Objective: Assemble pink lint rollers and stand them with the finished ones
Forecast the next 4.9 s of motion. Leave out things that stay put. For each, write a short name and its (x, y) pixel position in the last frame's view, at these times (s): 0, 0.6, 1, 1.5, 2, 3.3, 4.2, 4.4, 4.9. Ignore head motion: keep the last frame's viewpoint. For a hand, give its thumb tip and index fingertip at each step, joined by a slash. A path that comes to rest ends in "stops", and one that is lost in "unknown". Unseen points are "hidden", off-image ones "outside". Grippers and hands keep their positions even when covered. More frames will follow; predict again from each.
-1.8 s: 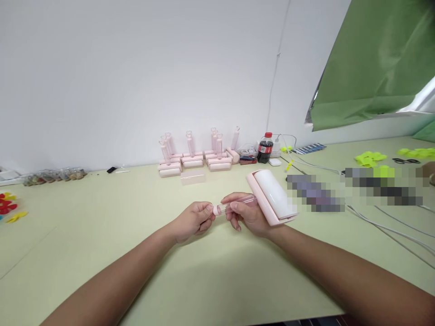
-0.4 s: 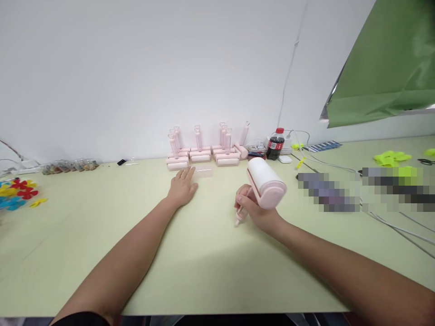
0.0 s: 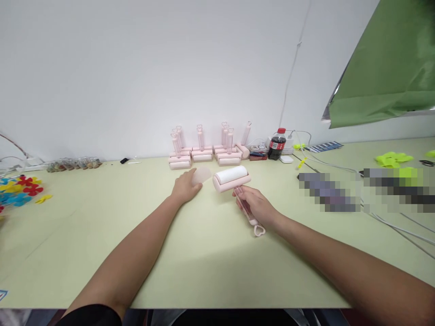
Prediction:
pink lint roller: (233, 182) (224, 192) (224, 192) (223, 191) (224, 192) (231, 185) (205, 159) stops
pink heart-shaped handle cap: (258, 230) (254, 234) (253, 234) (254, 234) (254, 234) (243, 205) hidden hidden hidden
translucent roller cover: (200, 177) (213, 174) (214, 175) (213, 177) (215, 178) hidden hidden hidden hidden
left hand: (201, 181)/(195, 169) (210, 182)/(210, 175) (211, 182)/(210, 175) (211, 183)/(212, 176) (210, 183)/(212, 177) (233, 197)/(236, 193) (203, 145)/(201, 142) (207, 147)/(203, 144) (209, 148)/(206, 149)
right hand: (236, 193)/(235, 199) (226, 203)/(230, 208) (226, 203)/(230, 208) (226, 204)/(229, 208) (226, 203)/(230, 207) (233, 189)/(229, 198) (224, 200)/(222, 206) (223, 203)/(223, 207) (221, 209)/(222, 209)

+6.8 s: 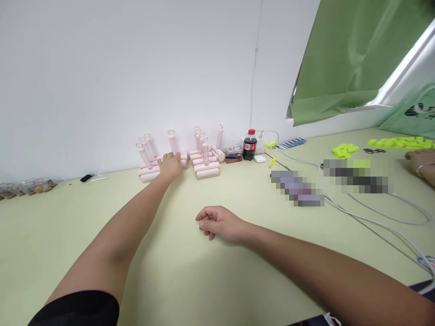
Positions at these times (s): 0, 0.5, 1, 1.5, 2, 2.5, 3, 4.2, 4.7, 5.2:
pink lint roller frame: hidden (208, 196) (195, 195) (190, 191) (197, 195) (194, 210) hidden hidden (182, 209) (175, 201)
white adhesive roll: hidden hidden (204, 192) (199, 185) (212, 194) (211, 209) (209, 217) (212, 191) (214, 203) (215, 205)
round pink end cap: hidden hidden hidden hidden hidden hidden hidden (207, 183) (204, 205) (203, 209)
clear pink handle tube: hidden (182, 180) hidden hidden hidden hidden hidden hidden (151, 219) (153, 217)
pink heart-shaped handle cap: hidden (166, 169) hidden hidden hidden hidden hidden hidden (137, 224) (135, 225)
left hand: (179, 161)/(180, 154) (191, 202)/(199, 184) (189, 199)/(191, 195) (187, 197)/(187, 192) (198, 205)/(190, 193) (200, 215)/(201, 211) (204, 227)/(198, 225) (205, 220)/(195, 219) (196, 213)/(192, 214) (203, 215)/(204, 208)
right hand: (198, 226)/(198, 224) (202, 205)/(204, 195) (214, 187)/(214, 181) (226, 190)/(216, 183) (206, 207)/(206, 195) (207, 221)/(201, 207) (202, 228)/(199, 214) (206, 204)/(208, 197) (220, 210)/(212, 202) (222, 211)/(213, 204)

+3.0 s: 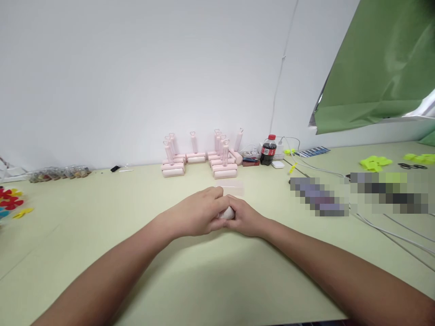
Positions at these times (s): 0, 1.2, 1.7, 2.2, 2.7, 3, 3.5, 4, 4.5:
pink lint roller frame: hidden hidden (205, 202) (199, 193) stops
white adhesive roll: (228, 213) (231, 190) (231, 202) stops
round pink end cap: hidden (226, 182) (221, 203) (220, 206) (218, 208) (217, 207) (216, 206) (215, 203) (212, 202)
left hand: (224, 221)/(219, 218) (224, 215)/(215, 213) (214, 209)/(209, 209) (220, 211)/(221, 205) (217, 213)/(217, 207) (215, 212)/(217, 205) (214, 211)/(217, 204) (214, 210)/(217, 200) (209, 209)/(215, 202)
right hand: (219, 223)/(216, 210) (224, 201)/(226, 195) (236, 209)/(229, 200) (238, 210)/(229, 202) (247, 205)/(234, 200) (245, 206)/(234, 202) (246, 206)/(234, 202) (248, 203)/(238, 196) (249, 206)/(238, 195)

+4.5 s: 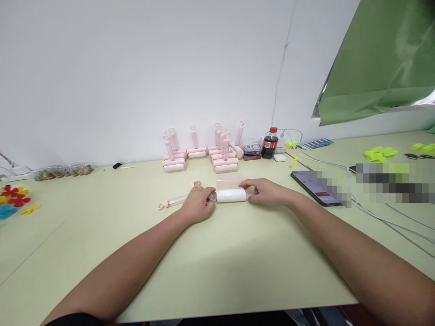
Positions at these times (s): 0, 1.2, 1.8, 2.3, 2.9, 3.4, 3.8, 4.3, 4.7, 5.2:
pink lint roller frame: (198, 186) (198, 186) (198, 186) (198, 186) (203, 197) (220, 206) (223, 216) (222, 218) (218, 221) (229, 188)
white adhesive roll: (231, 196) (249, 174) stops
round pink end cap: (213, 197) (224, 199) (224, 199) (224, 199) (222, 194) stops
round pink end cap: (249, 194) (236, 190) stops
clear pink handle tube: (177, 200) (177, 200) (177, 200) (177, 200) (191, 203) (204, 206) hidden hidden hidden (204, 202)
left hand: (210, 202)/(216, 196) (217, 205)/(221, 204) (217, 205)/(222, 204) (220, 206)/(222, 202) (195, 195)/(198, 189) (210, 211)/(212, 204) (210, 216)/(216, 219) (212, 215)/(212, 217) (216, 215)/(212, 212) (203, 202)/(207, 193)
right hand: (250, 199)/(239, 189) (250, 176)/(254, 161) (246, 187)/(240, 186) (245, 199)/(236, 200) (234, 204)/(226, 196) (220, 208)/(219, 213) (220, 214)/(223, 228) (219, 215)/(227, 230) (219, 219)/(234, 229) (236, 192)/(239, 193)

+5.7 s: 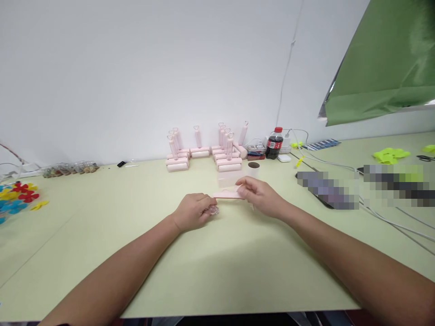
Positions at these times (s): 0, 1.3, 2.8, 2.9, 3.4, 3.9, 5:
clear pink handle tube: (212, 210) hidden (204, 199) (205, 198) (203, 196) (207, 194) (206, 189)
pink heart-shaped handle cap: hidden hidden (220, 216) (223, 210) (222, 222) (253, 165) (232, 163)
left hand: (208, 209)/(216, 207) (217, 196)/(215, 200) (207, 188)/(217, 207) (209, 190)/(217, 205) (202, 183)/(210, 201) (215, 191)/(218, 203) (216, 191)/(216, 199)
right hand: (240, 187)/(238, 188) (216, 243)/(215, 208) (224, 215)/(225, 225) (225, 212)/(224, 225) (221, 225)/(232, 233) (248, 166)/(256, 176) (229, 163)/(238, 166)

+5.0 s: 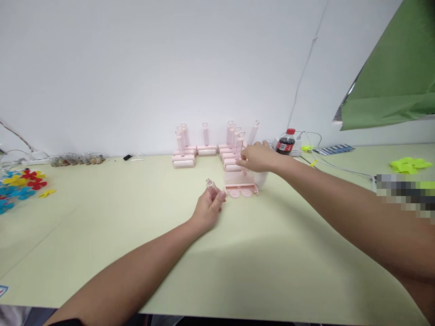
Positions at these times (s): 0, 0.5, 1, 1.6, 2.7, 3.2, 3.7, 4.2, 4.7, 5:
clear pink handle tube: (215, 188) (248, 198) (268, 183) (267, 182) (267, 182) (267, 182) (267, 182) (267, 182) (267, 182) hidden
pink heart-shaped handle cap: (241, 163) (243, 171) (243, 171) (243, 171) (243, 171) (243, 171) (243, 171) hidden hidden hidden
pink lint roller: (207, 149) (207, 149) (207, 149) (207, 149) (206, 147) (210, 136) (209, 173) (189, 168) (181, 164) (177, 161)
translucent roller cover: hidden hidden hidden hidden hidden hidden (213, 180) (198, 165) (208, 157) (206, 184)
left hand: (224, 190)/(223, 199) (238, 211)/(235, 204) (236, 212)/(233, 200) (224, 181)/(221, 177) (212, 134)/(204, 123) (211, 124)/(205, 102) (204, 151)/(186, 129) (191, 182)/(186, 166) unknown
right hand: (238, 163)/(247, 166) (245, 193)/(254, 197) (262, 182)/(267, 187) (272, 217)/(285, 220) (250, 223)/(256, 227) (245, 219)/(245, 219) (198, 193)/(200, 179) (194, 174)/(199, 165) (209, 165)/(213, 157) (211, 192)/(209, 177)

